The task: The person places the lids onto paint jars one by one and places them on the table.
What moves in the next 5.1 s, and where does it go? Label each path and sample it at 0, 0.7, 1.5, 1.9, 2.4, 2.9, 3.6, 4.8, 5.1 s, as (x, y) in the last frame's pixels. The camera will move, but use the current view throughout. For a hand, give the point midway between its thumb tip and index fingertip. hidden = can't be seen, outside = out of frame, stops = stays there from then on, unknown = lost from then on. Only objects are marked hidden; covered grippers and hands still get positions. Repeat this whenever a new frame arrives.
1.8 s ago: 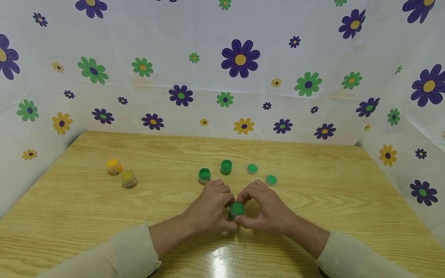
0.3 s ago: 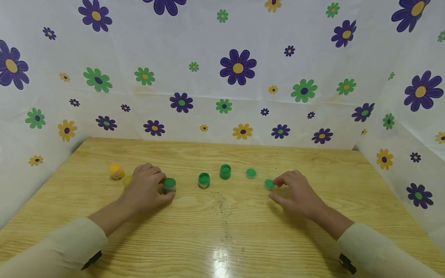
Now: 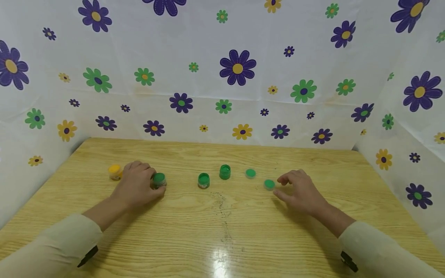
green paint jar: (204, 181) (204, 181) (204, 181) (206, 186) (224, 212) (227, 214) stops
mint green lid: (269, 185) (269, 185) (269, 184) (267, 185) (247, 204) (241, 207) (243, 201) (235, 205) (235, 204)
left hand: (157, 181) (182, 179) (196, 181) (199, 186) (215, 210) (217, 213) (221, 212) stops
right hand: (266, 184) (262, 181) (260, 182) (257, 183) (237, 201) (232, 204) (234, 199) (229, 202) (228, 202)

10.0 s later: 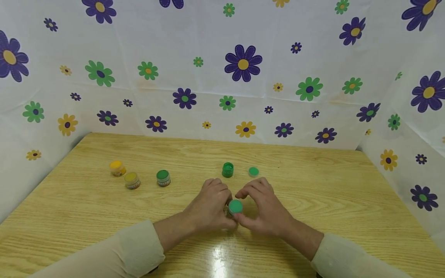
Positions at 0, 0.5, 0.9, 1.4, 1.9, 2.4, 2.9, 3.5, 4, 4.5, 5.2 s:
green paint jar: (234, 210) (234, 211) (233, 210) (233, 211) (233, 210) (233, 210) (232, 210) (236, 184) (237, 190) (236, 191) (235, 194)
mint green lid: (236, 206) (236, 206) (235, 206) (235, 207) (235, 206) (235, 206) (235, 206) (238, 181) (239, 187) (239, 188) (238, 191)
left hand: (225, 210) (225, 209) (225, 210) (225, 210) (225, 210) (224, 211) (224, 208) (228, 186) (228, 191) (226, 191) (226, 195)
right hand: (228, 203) (229, 204) (229, 203) (228, 204) (228, 203) (228, 204) (227, 203) (231, 180) (231, 185) (229, 184) (229, 188)

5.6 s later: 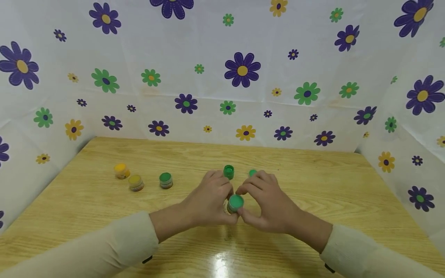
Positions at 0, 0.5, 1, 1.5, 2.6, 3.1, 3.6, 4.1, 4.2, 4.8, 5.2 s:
green paint jar: (234, 205) (234, 207) (233, 207) (233, 210) (232, 214) stops
mint green lid: (236, 202) (236, 204) (236, 203) (235, 207) (232, 211) (235, 215) (234, 215) stops
left hand: (224, 204) (224, 206) (223, 206) (223, 210) (223, 212) stops
right hand: (231, 198) (229, 201) (228, 200) (228, 204) (226, 207) (228, 212) (225, 210) stops

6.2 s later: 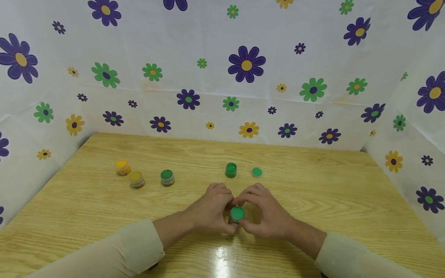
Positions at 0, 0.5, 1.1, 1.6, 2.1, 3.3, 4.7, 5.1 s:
green paint jar: (236, 216) (237, 216) (236, 214) (236, 212) (199, 181) (192, 176) stops
mint green lid: (238, 213) (238, 213) (238, 211) (237, 208) (200, 177) (192, 171) stops
green paint jar: (231, 170) (231, 170) (231, 170) (231, 170) (231, 170) (231, 170) (233, 212) (235, 208)
green lid: (257, 172) (257, 172) (257, 172) (257, 172) (257, 172) (256, 172) (250, 200) (245, 202)
left hand: (226, 214) (227, 215) (226, 214) (226, 211) (195, 181) (223, 171) (223, 211) (228, 208)
right hand: (229, 209) (229, 210) (229, 209) (229, 204) (245, 175) (245, 168) (237, 195) (234, 198)

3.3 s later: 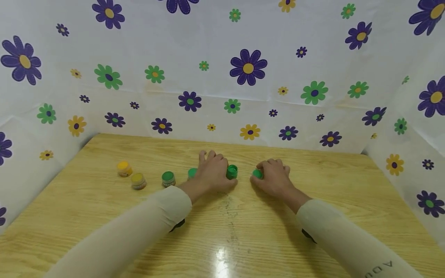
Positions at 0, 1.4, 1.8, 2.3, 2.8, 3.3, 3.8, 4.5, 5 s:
green paint jar: (232, 172) (234, 214) (237, 210) stops
green lid: (257, 174) (251, 202) (246, 204) (239, 206) stops
left hand: (224, 173) (224, 213) (229, 210) stops
right hand: (246, 170) (238, 197) (235, 200) (230, 202) stops

